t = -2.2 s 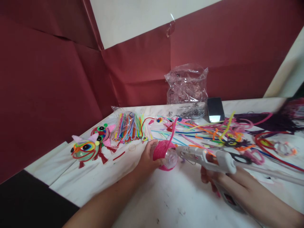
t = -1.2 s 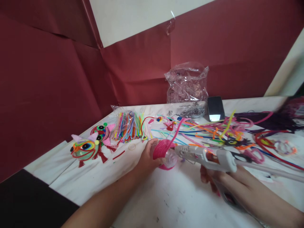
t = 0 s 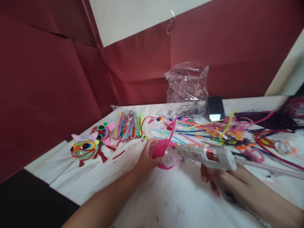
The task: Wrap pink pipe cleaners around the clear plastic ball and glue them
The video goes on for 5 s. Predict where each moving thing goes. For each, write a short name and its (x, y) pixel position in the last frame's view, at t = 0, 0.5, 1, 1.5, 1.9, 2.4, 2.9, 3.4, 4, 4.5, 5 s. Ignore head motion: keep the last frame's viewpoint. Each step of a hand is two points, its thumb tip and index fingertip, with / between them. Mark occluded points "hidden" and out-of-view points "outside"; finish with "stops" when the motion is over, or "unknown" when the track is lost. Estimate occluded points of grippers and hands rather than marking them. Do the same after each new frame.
white hot glue gun: (212, 159) (212, 160) (212, 158) (212, 158) (212, 158) (212, 159) (207, 165) (207, 167) (207, 167) (211, 160) (211, 158)
right hand: (208, 168)/(208, 183) (208, 169)/(210, 184) (209, 168)/(210, 183) (208, 167)/(210, 183) (209, 168)/(210, 183) (209, 169)/(209, 184) (207, 176)/(205, 189) (204, 176)/(203, 190) (205, 174)/(203, 188) (207, 169)/(205, 185) (207, 168)/(206, 182)

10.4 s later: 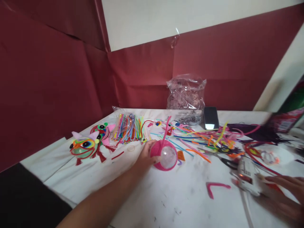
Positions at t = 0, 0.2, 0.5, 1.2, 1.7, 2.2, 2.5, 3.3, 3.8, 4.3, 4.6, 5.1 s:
clear plastic ball wrapped in pink pipe cleaners: (164, 155) (167, 159) (167, 161) (169, 161) stops
white hot glue gun: (243, 173) (250, 175) stops
left hand: (162, 158)/(157, 142) (168, 166)/(160, 145) (170, 171)/(162, 148) (174, 169)/(164, 149) (173, 169)/(164, 148) (172, 171)/(162, 151) (172, 171)/(163, 150) (172, 170)/(163, 150) (172, 167)/(162, 150) (173, 167)/(161, 151) (174, 170)/(162, 151) (176, 170)/(162, 152)

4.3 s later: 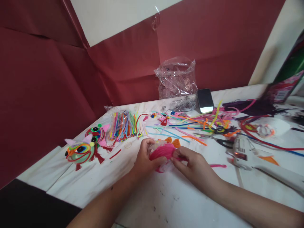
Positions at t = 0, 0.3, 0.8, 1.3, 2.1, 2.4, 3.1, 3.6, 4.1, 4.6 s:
left hand: (166, 159)/(154, 144) (167, 161)/(155, 144) (169, 161)/(155, 145) (165, 157)/(153, 144) (166, 160)/(154, 142) (164, 156)/(151, 138) (166, 159)/(155, 141) (166, 157)/(154, 141) (157, 146)/(157, 141) (164, 158)/(157, 140)
right hand: (173, 158)/(176, 164) (173, 159)/(175, 165) (172, 158)/(175, 164) (173, 157)/(174, 164) (171, 157)/(175, 165) (173, 154)/(174, 159) (174, 155)/(173, 159) (173, 155)/(172, 159) (174, 154)/(174, 157) (175, 153)/(176, 156)

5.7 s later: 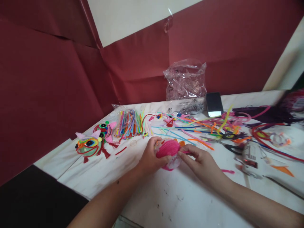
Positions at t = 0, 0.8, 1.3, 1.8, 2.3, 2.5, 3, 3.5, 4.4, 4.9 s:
clear plastic ball wrapped in pink pipe cleaners: (168, 153) (168, 155) (167, 154) (168, 155) (163, 148) (160, 147) (162, 149) (162, 151) (164, 153) (164, 151)
left hand: (172, 158)/(162, 141) (174, 159)/(163, 142) (171, 157)/(161, 140) (172, 160)/(162, 142) (158, 144)/(158, 137) (154, 141)/(155, 135) (153, 140)/(156, 140) unknown
right hand: (179, 152)/(179, 157) (178, 155)/(179, 161) (179, 155)/(180, 159) (178, 155)/(180, 161) (190, 136)/(192, 148) (187, 138)/(188, 151) (180, 156)/(177, 152) (176, 168)/(164, 157) (181, 163)/(170, 159) (179, 153)/(177, 145)

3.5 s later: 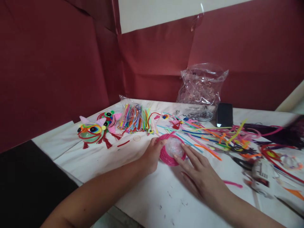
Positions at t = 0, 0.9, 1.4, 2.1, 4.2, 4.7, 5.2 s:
clear plastic ball wrapped in pink pipe cleaners: (171, 150) (175, 153) (175, 151) (178, 153) (169, 144) (169, 145) (172, 147)
white hot glue gun: (263, 177) (263, 177) (263, 177) (263, 177) hidden (215, 169) (214, 170)
right hand: (184, 170)/(173, 157) (193, 167)/(182, 160) (192, 156)/(190, 147) (195, 161)/(194, 164) unknown

